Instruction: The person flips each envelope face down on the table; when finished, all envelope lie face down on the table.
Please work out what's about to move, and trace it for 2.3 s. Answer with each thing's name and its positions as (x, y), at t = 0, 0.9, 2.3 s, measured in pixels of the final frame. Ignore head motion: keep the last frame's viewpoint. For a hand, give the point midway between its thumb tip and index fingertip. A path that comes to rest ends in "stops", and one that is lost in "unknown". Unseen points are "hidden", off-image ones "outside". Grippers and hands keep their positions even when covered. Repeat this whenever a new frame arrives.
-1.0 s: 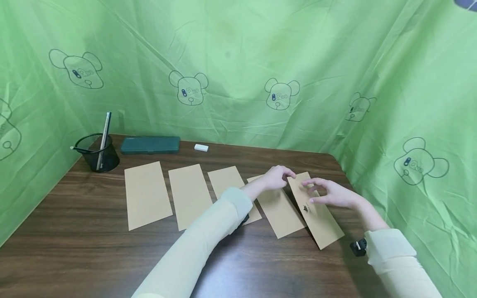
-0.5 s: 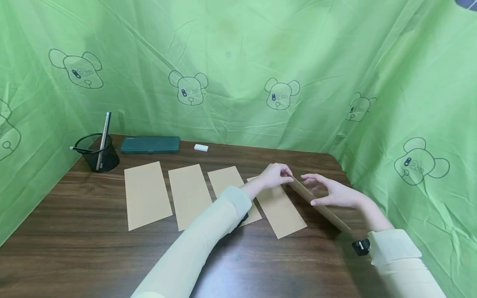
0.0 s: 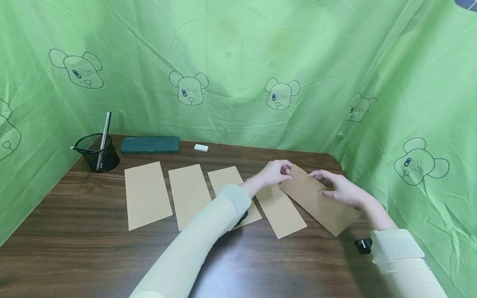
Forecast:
brown paper envelope: (319, 199) (318, 199) (317, 210)
left hand: (292, 173) (286, 193) (286, 194)
right hand: (315, 185) (316, 185) (318, 201)

